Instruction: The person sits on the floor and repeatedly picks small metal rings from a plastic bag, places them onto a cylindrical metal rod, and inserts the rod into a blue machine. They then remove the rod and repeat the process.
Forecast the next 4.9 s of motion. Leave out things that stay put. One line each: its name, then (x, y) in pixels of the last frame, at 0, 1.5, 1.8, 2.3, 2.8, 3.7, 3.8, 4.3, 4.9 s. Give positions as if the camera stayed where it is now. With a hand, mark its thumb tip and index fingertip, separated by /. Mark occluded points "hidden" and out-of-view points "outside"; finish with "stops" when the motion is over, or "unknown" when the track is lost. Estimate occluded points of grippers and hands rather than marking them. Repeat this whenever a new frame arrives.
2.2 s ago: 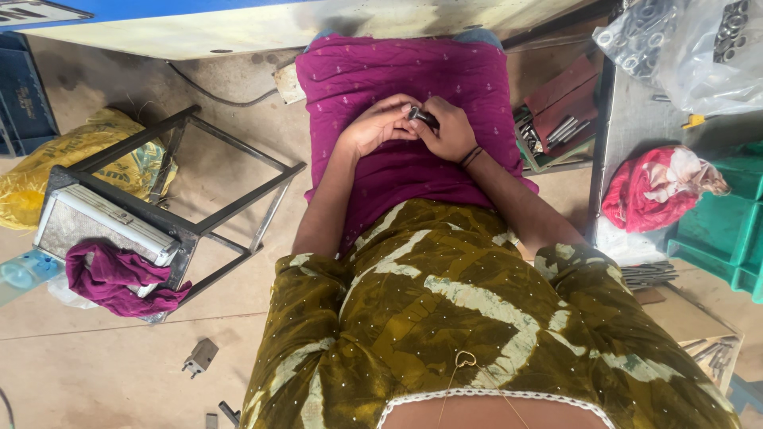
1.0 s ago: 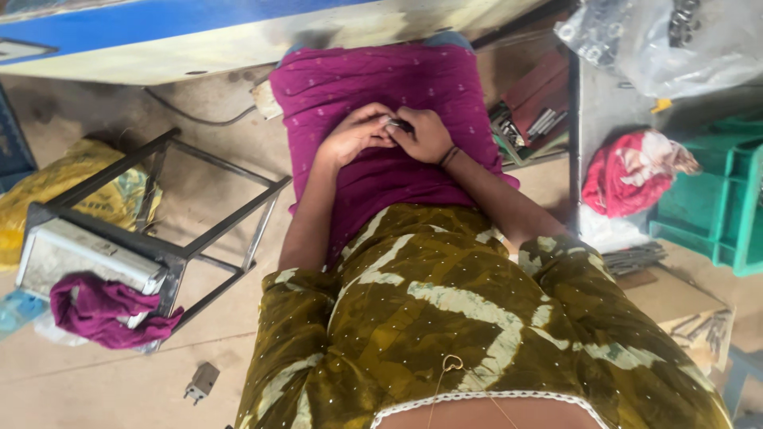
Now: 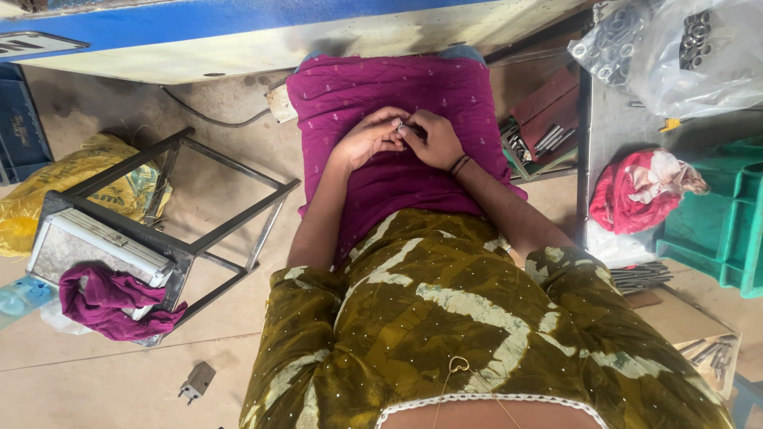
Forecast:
cylindrical metal rod: (408, 127) (408, 130) (428, 122) (478, 149) (511, 156) (537, 152) stops
left hand: (396, 122)/(404, 120) (395, 125)/(402, 125) (418, 120)/(424, 118) (474, 142)/(478, 147) (506, 146)/(514, 152) (531, 145)/(536, 150) (532, 146)/(537, 151) (537, 150)/(542, 157) (542, 148)/(548, 159)
right hand: (402, 131)/(408, 126) (399, 134)/(408, 131) (424, 128)/(426, 128) (477, 150)/(478, 159) (517, 163)/(514, 170) (536, 157)/(537, 166) (535, 157)/(537, 168) (538, 162)/(542, 167) (540, 159)/(538, 156)

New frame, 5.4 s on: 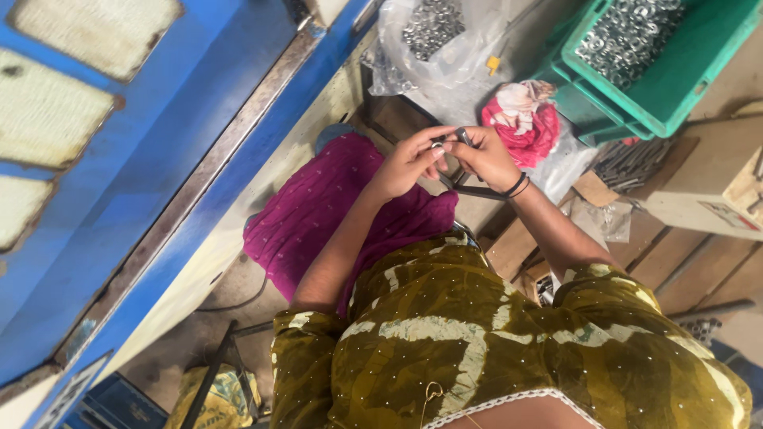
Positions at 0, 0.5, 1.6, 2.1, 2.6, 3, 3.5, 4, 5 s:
cylindrical metal rod: (438, 145) hidden (387, 164) (390, 162) (391, 160) (394, 160) (392, 159) (375, 167) (355, 174)
left hand: (441, 151)/(452, 127) (457, 131)/(460, 140) (390, 143)/(398, 137) (391, 141)/(401, 137) (392, 140)/(402, 135) (394, 140)/(403, 135) (393, 140)/(403, 135) (367, 138)/(377, 149) (351, 147)/(361, 148)
right hand: (452, 145)/(449, 148) (622, 75)/(618, 65) (452, 10)/(454, 7) (458, 10)/(457, 10) (461, 6)/(461, 6) outside/(462, 3) outside (376, 145)/(375, 137) (363, 156)/(355, 151)

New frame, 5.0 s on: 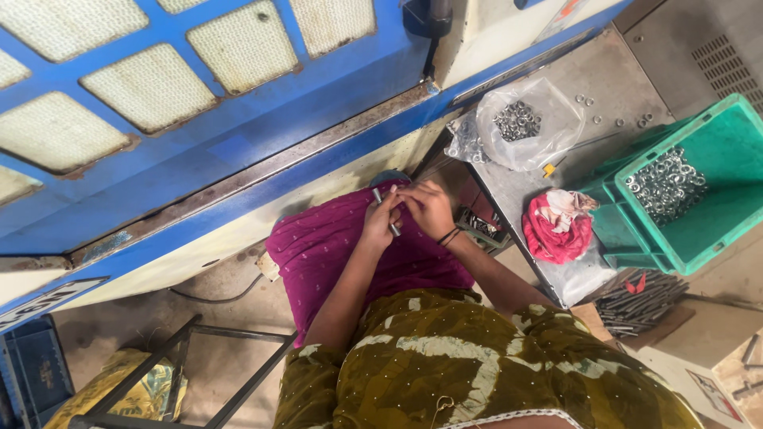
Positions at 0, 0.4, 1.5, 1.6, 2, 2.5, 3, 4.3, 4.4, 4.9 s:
cylindrical metal rod: (386, 212) (351, 232) (356, 223) (356, 223) (360, 232) (365, 224) stops
left hand: (393, 188)/(399, 193) (356, 209)/(362, 211) (348, 209)/(355, 206) (346, 209)/(352, 208) (345, 215)/(352, 213) (336, 221)/(349, 231) (336, 223)/(340, 224) (347, 211)/(356, 217) stops
right hand: (405, 198)/(400, 191) (375, 202)/(370, 199) (367, 209)/(364, 211) (366, 214)/(361, 211) (357, 227)/(353, 230) (358, 219)/(362, 230) (359, 218)/(361, 228) (355, 216)/(357, 226) (354, 216)/(355, 225) (357, 224)/(363, 224)

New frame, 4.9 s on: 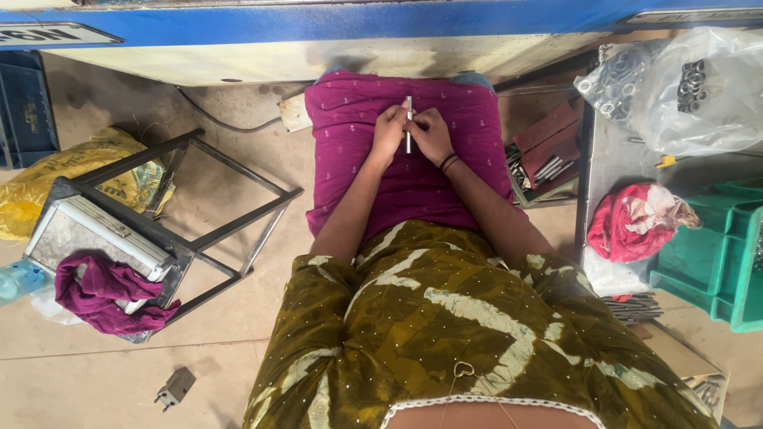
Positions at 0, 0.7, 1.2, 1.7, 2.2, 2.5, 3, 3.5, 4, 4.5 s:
cylindrical metal rod: (408, 124) (387, 123) (386, 113) (380, 117) (378, 126) (398, 119) (503, 28) outside outside outside
small metal ring: hidden (414, 116) (413, 119) (406, 120) (423, 118) (462, 104) (577, 64) (539, 83) (546, 66) (528, 28)
left hand: (404, 104)/(412, 115) (400, 100)/(403, 113) (405, 108)/(406, 112) (395, 108)/(399, 115) (388, 100)/(401, 106) (410, 84)/(411, 105) outside outside outside outside
right hand: (406, 122)/(411, 125) (433, 98)/(424, 110) (431, 100)/(423, 115) (422, 103)/(411, 114) (457, 95)/(427, 100) (498, 98)/(460, 90) (635, 99)/(594, 72) (603, 102)/(558, 84) (615, 94)/(569, 72) (610, 63)/(552, 35)

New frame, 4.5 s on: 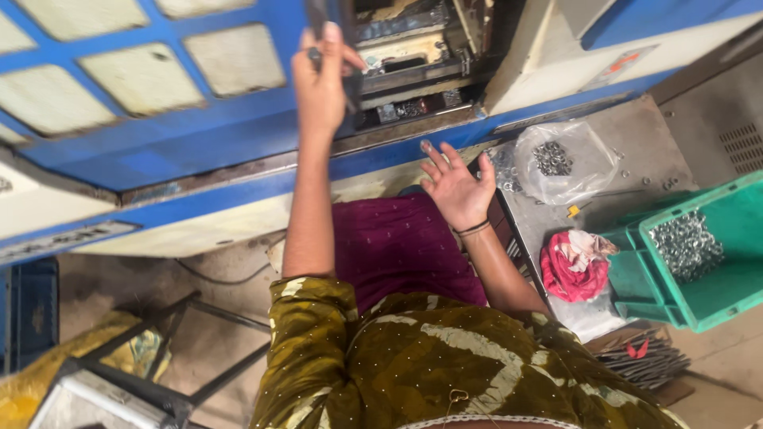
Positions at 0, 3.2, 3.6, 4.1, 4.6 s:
cylindrical metal rod: (315, 56) (185, 109) (251, 97) (408, 92) (484, 79)
blue sliding machine door: (161, 83) (165, 140) (115, 90) (238, 34) (296, 42)
left hand: (326, 29)/(358, 64) (179, 81)/(182, 95) (251, 64)/(256, 70) (429, 68)/(444, 62) (511, 63)/(522, 47)
right hand: (486, 152)/(443, 146) (301, 9)/(278, 12) (431, 28)/outside (687, 52)/outside (602, 155)/(646, 134)

